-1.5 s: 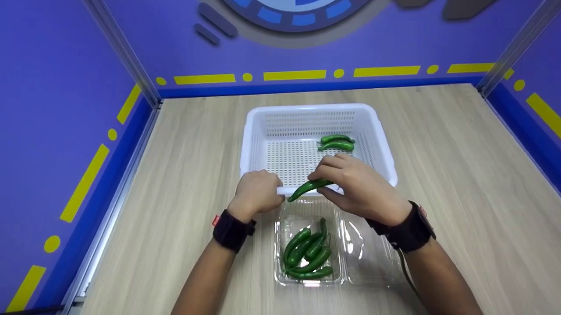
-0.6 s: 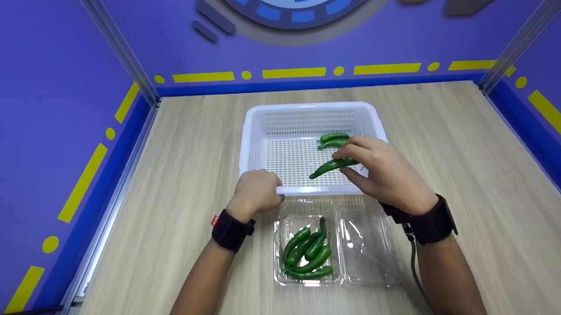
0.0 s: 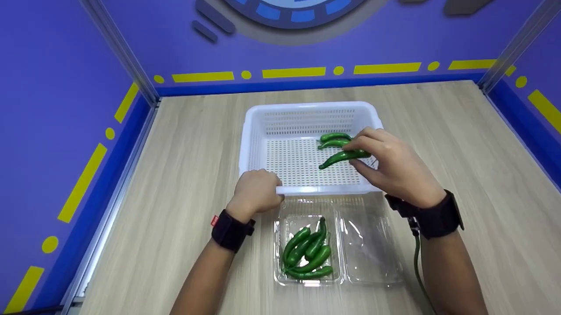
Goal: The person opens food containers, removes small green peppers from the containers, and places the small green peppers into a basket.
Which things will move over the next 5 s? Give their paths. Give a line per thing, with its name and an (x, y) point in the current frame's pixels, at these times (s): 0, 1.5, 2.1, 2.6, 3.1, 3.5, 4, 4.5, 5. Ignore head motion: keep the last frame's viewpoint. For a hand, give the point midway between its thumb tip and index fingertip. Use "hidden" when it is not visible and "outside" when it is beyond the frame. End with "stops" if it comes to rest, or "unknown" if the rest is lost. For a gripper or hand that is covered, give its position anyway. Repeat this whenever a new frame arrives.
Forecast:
small green pepper: (343, 156) (342, 145) (338, 149) (336, 150) (338, 148) (337, 143) (333, 139) (332, 143) (334, 147)
right hand: (350, 161) (350, 151) (346, 154) (344, 155) (346, 152) (344, 148) (340, 145) (339, 147) (343, 150)

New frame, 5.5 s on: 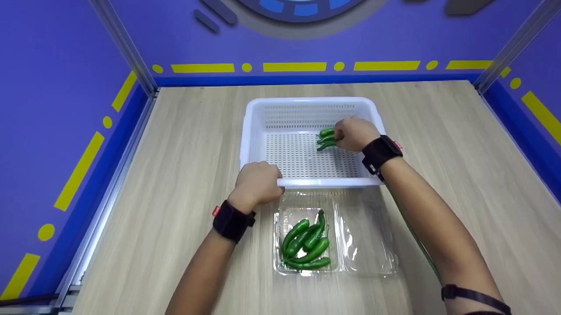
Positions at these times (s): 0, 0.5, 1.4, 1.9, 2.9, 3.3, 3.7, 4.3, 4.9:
right hand: (345, 145) (347, 143) (346, 142) (348, 141) (346, 140) (343, 133) (344, 128) (339, 130) (334, 143)

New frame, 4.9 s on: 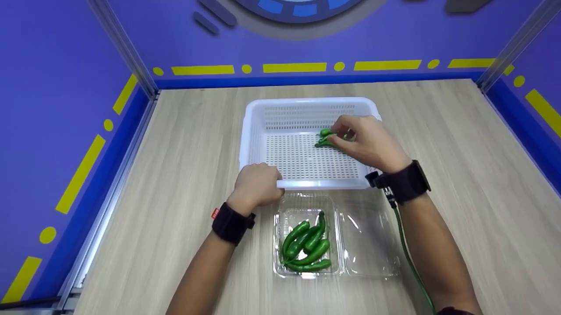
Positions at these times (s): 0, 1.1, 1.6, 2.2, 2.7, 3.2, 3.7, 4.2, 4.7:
right hand: (333, 143) (319, 184) (312, 217) (314, 232) (310, 240) (309, 240) (308, 240) (310, 235) (308, 231)

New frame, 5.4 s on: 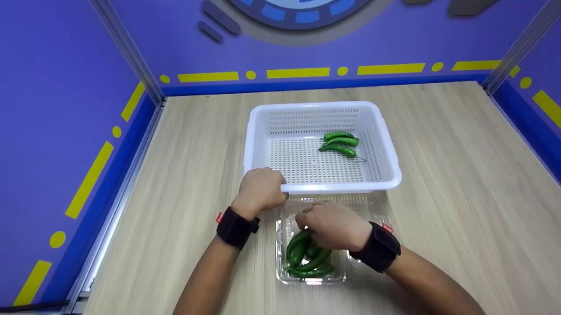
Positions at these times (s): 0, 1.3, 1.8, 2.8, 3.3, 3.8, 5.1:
small curved green pepper: (297, 239) (307, 218) (306, 207) (323, 187) (330, 180) (340, 176) (343, 159)
right hand: (316, 233) (323, 219) (321, 206) (337, 195) (343, 188) (353, 183) (359, 168)

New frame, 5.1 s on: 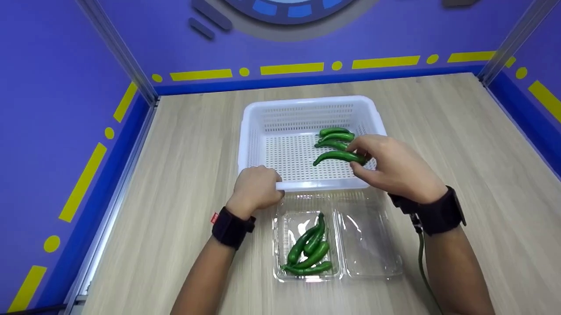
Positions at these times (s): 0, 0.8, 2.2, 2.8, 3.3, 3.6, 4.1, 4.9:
small curved green pepper: (337, 155) (338, 146) (333, 136) (329, 137) (330, 146) stops
right hand: (354, 163) (352, 153) (347, 140) (341, 141) (342, 148) (344, 152) (347, 152) (351, 152)

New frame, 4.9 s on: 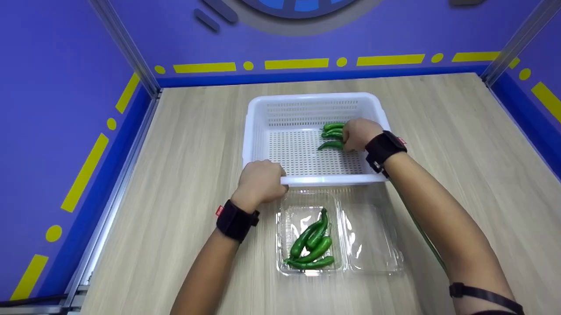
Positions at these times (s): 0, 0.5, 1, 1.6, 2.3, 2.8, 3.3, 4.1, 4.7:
right hand: (355, 149) (353, 150) (349, 148) (349, 137) (348, 137) (347, 142) (345, 147) (338, 163) (337, 173)

